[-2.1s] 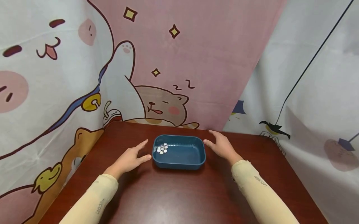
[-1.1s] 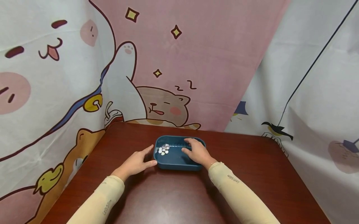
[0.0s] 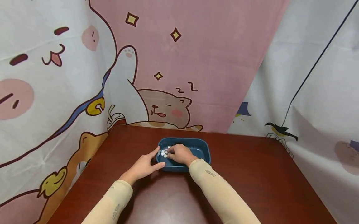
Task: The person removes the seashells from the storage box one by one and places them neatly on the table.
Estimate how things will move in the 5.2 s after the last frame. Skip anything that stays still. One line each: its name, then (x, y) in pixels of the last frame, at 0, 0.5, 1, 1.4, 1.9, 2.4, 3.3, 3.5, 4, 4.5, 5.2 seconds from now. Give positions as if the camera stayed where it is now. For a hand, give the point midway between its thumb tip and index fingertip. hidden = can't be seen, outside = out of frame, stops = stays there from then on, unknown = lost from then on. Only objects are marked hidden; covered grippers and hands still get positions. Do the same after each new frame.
small white seashell: hidden hidden (171, 153) (189, 144) (219, 150) (212, 154) stops
right hand: (171, 154) (171, 155) (174, 156) (193, 144) (223, 149) (216, 154) (217, 154) (217, 154) (217, 155) (206, 135) (168, 157)

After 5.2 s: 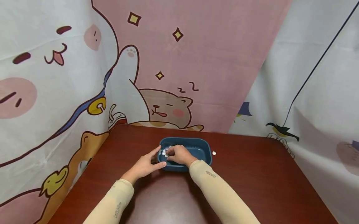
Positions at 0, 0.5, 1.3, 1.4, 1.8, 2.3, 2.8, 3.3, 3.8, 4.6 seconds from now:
small white seashell: (167, 156) (173, 156) (183, 157) (183, 157) (183, 157) (182, 157) (182, 157) (182, 159) (207, 140) (220, 154)
right hand: (170, 156) (170, 159) (186, 157) (186, 158) (187, 158) (185, 156) (184, 157) (184, 158) (210, 142) (223, 155)

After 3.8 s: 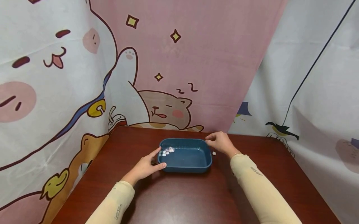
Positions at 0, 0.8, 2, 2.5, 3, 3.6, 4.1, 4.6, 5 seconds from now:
small white seashell: (206, 141) (220, 155) stops
small white seashell: (164, 155) (164, 155) (164, 155) (164, 155) (164, 155) (167, 156) (170, 158) (177, 156) (178, 157)
right hand: (210, 142) (223, 155) (222, 154) (222, 151) (181, 145) (169, 157) (172, 160) (179, 157) (180, 158)

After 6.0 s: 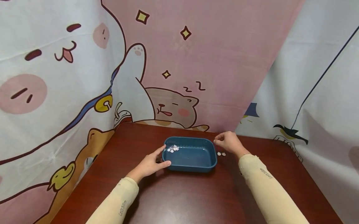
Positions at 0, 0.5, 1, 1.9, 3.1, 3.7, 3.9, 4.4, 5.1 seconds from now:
small white seashell: (215, 141) (228, 154) stops
right hand: (218, 142) (233, 155) (231, 156) (232, 156) (174, 152) (176, 153) stops

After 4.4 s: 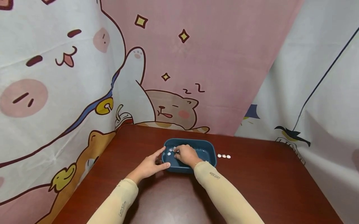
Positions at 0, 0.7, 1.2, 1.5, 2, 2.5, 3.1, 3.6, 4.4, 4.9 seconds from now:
small white seashell: (176, 154) (176, 156) (178, 158) (187, 146) (238, 158) (234, 158) stops
right hand: (178, 155) (178, 156) (180, 158) (191, 148) (241, 158) (237, 158) (236, 158) (216, 138) (180, 153) (182, 156)

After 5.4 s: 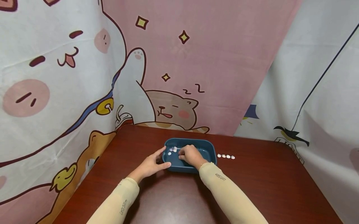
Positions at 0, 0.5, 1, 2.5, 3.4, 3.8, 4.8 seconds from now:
small white seashell: (180, 155) (181, 158) (209, 143) (237, 157) stops
small white seashell: (169, 153) (169, 153) (169, 153) (169, 153) (169, 153) (169, 153) (191, 156)
right hand: (182, 156) (184, 158) (213, 144) (241, 159) (202, 146) (173, 156) (194, 157)

